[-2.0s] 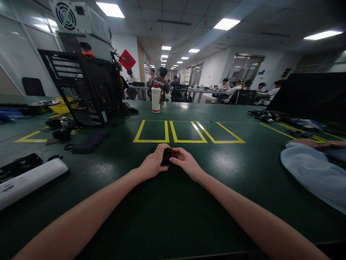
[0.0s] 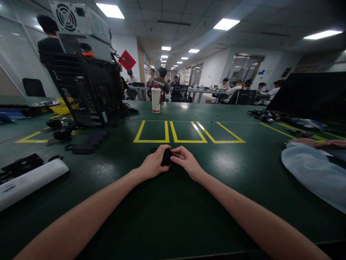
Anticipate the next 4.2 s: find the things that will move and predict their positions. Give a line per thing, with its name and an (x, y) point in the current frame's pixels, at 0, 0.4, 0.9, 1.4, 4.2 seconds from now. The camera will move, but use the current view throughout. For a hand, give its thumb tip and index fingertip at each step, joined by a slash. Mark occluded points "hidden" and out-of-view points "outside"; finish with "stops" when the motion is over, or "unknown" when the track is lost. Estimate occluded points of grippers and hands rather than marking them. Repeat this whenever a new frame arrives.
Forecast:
small black camera body: (166, 157) (166, 157) (166, 157) (161, 153) (56, 192)
left hand: (169, 166)/(171, 148) (169, 167)/(172, 149) (169, 167)/(171, 149) (166, 161)/(164, 145) (72, 187)/(76, 178)
right hand: (172, 159)/(173, 152) (172, 164)/(173, 153) (172, 165)/(172, 152) (177, 164)/(179, 148) (222, 194)/(220, 183)

